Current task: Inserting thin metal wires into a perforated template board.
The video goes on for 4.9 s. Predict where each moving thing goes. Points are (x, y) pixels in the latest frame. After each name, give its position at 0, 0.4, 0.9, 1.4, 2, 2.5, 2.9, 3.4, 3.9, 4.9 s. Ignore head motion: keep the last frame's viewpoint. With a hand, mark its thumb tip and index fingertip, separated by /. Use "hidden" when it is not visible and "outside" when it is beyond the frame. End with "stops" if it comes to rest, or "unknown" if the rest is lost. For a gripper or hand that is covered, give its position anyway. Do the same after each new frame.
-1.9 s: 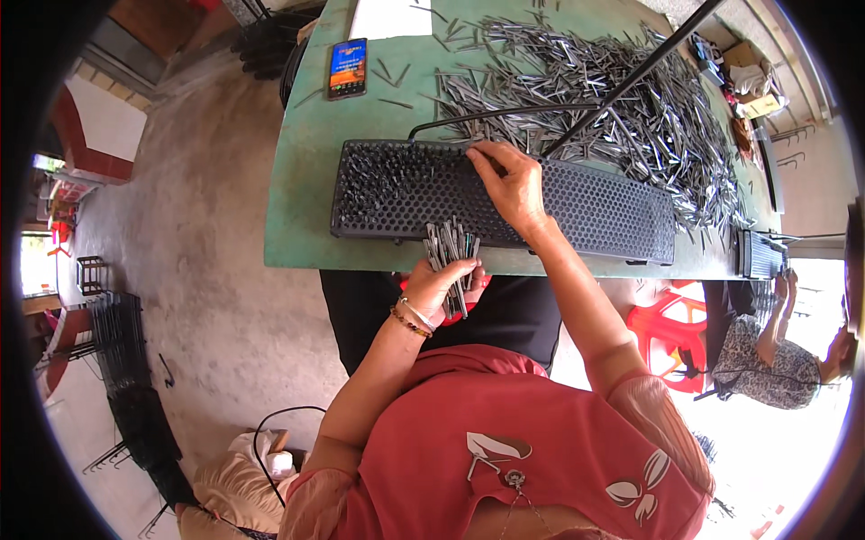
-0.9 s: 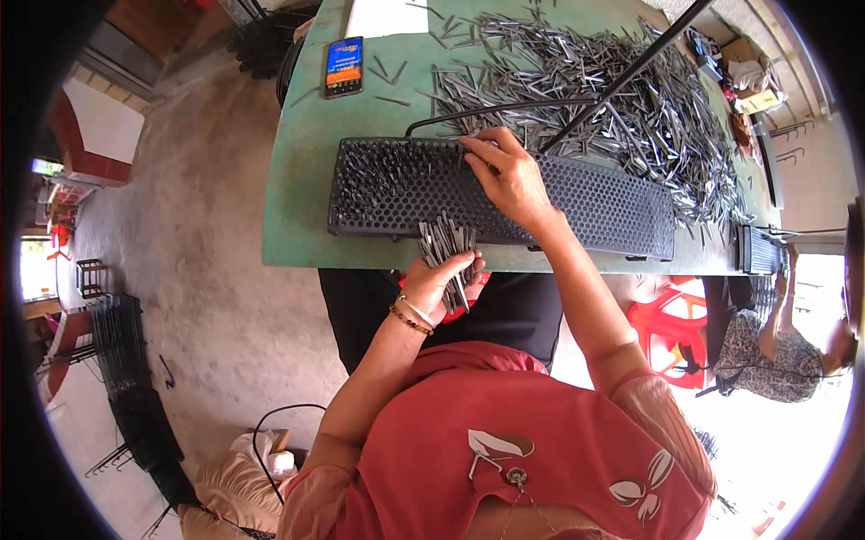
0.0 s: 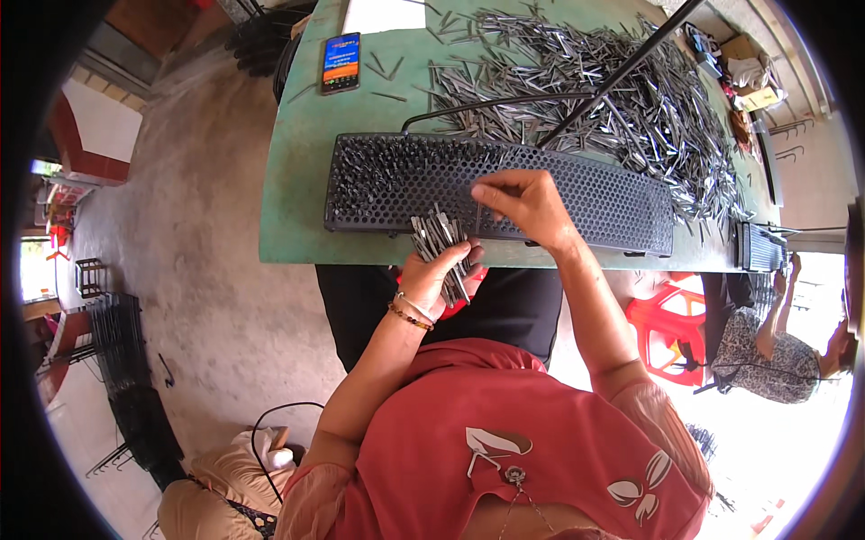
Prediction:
thin metal wire: (478, 215) (458, 134) (459, 154) hidden hidden hidden hidden hidden hidden hidden
thin metal wire: hidden hidden hidden (469, 235) (477, 140) (483, 144) (476, 152) hidden hidden hidden
thin metal wire: hidden hidden hidden hidden hidden hidden hidden hidden (458, 235) (437, 143)
right hand: (475, 197)/(474, 191) (477, 144)/(480, 133) (466, 164)/(466, 150) (471, 212)/(471, 207) (489, 149)/(491, 142) (492, 151)/(493, 143) (484, 159)/(486, 148) (468, 206)/(471, 196) (462, 217)/(461, 214) (450, 154)/(446, 140)

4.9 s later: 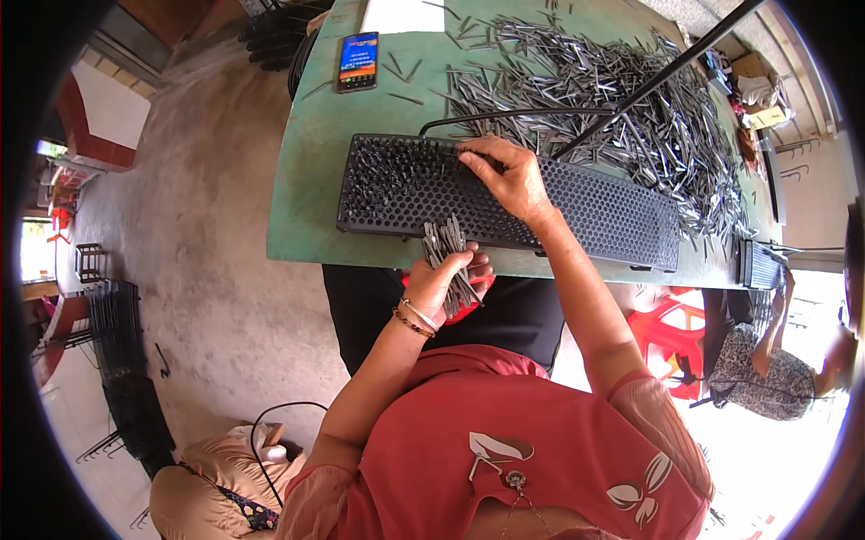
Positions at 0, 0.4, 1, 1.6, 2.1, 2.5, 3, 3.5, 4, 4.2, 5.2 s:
thin metal wire: hidden hidden hidden (462, 240) (473, 149) (468, 163) (469, 164) hidden hidden hidden hidden
thin metal wire: hidden hidden hidden hidden hidden hidden hidden (467, 225) (480, 144) (481, 147) (485, 155)
right hand: (466, 161)/(463, 147) (461, 166)/(460, 152) (463, 170)/(463, 160) (472, 236)/(473, 231) (486, 159)/(488, 149) (478, 169)/(479, 156) (479, 173)/(480, 160) (471, 205)/(473, 196) (500, 160)/(502, 148) stops

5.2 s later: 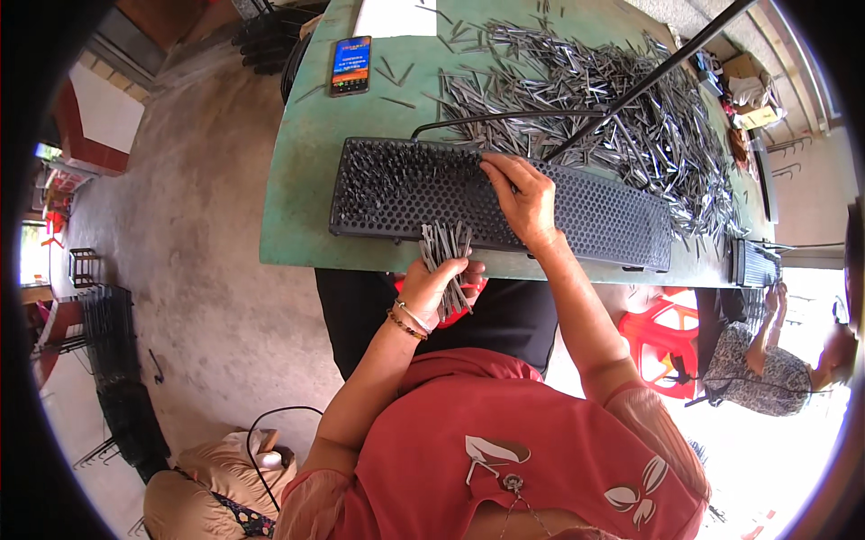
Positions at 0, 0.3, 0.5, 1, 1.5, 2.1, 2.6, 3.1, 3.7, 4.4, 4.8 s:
thin metal wire: (477, 158) (473, 162) (475, 165) (463, 169) (468, 169) hidden hidden hidden hidden hidden hidden
thin metal wire: hidden hidden hidden hidden hidden (454, 226) (451, 159) hidden hidden hidden hidden
thin metal wire: hidden hidden hidden hidden hidden hidden hidden (457, 235) (450, 156) (442, 169) hidden
right hand: (490, 168)/(490, 156) (482, 172)/(483, 161) (482, 172)/(484, 161) (471, 178)/(470, 168) (477, 171)/(476, 163) (469, 201)/(470, 192) (460, 166)/(462, 159) (449, 193)/(452, 179) (461, 163)/(464, 152) (447, 179)/(452, 165) (455, 211)/(458, 206)

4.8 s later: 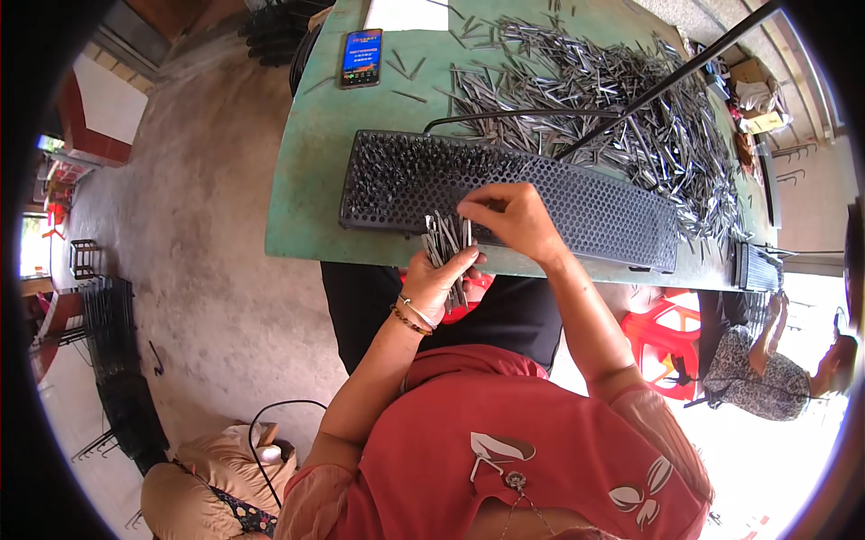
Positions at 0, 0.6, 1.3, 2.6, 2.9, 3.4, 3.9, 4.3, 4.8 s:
thin metal wire: (466, 231) (460, 162) hidden hidden hidden hidden hidden hidden hidden
thin metal wire: hidden hidden hidden (447, 223) (444, 208) (438, 173) hidden hidden hidden
thin metal wire: hidden hidden hidden hidden hidden hidden (450, 228) (456, 209) (451, 169)
right hand: (466, 207)/(469, 202) (466, 166)/(472, 157) (468, 179)/(471, 174) (454, 210)/(455, 196) (450, 195)/(450, 186) (448, 176)/(450, 167) (444, 188)/(449, 178) (461, 179)/(463, 179) (457, 161)/(457, 155)

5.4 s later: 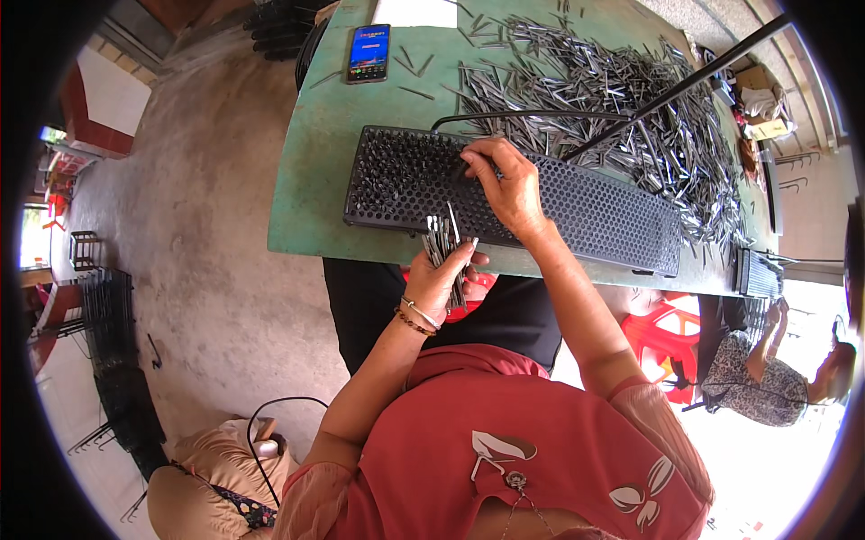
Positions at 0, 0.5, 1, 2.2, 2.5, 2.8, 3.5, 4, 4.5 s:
thin metal wire: hidden hidden hidden (482, 168) (460, 169) (460, 169) hidden hidden hidden
thin metal wire: hidden hidden hidden hidden hidden (458, 233) (455, 217) (437, 155) (427, 175)
right hand: (471, 159)/(471, 152) (462, 178)/(465, 168) (459, 175)/(464, 164) (486, 155)/(489, 148) (471, 174)/(474, 162) (468, 178)/(473, 167) (455, 193)/(457, 184) (448, 161)/(449, 148) (435, 182)/(438, 170)

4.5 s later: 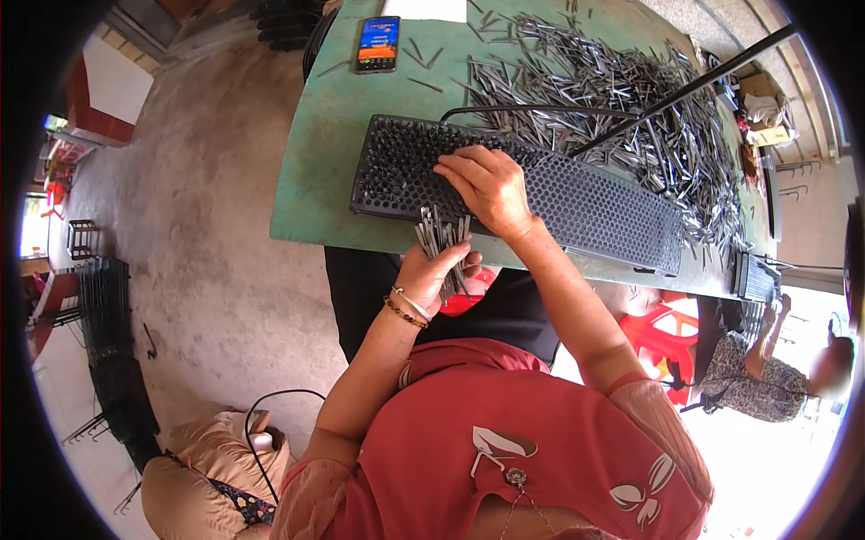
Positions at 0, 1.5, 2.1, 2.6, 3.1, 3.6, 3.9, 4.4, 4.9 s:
thin metal wire: hidden hidden hidden (456, 219) (439, 152) (436, 165) stops
left hand: (464, 245)/(466, 238) (464, 241)/(470, 239) (458, 241)/(466, 233) (449, 235)/(457, 227) stops
right hand: (444, 173)/(448, 161) (459, 174)/(462, 160) (460, 176)/(466, 162) (455, 200)/(454, 196) (448, 160)/(450, 145) (446, 175)/(443, 160) (446, 181)/(442, 166) (447, 183)/(444, 170) (457, 166)/(454, 158)

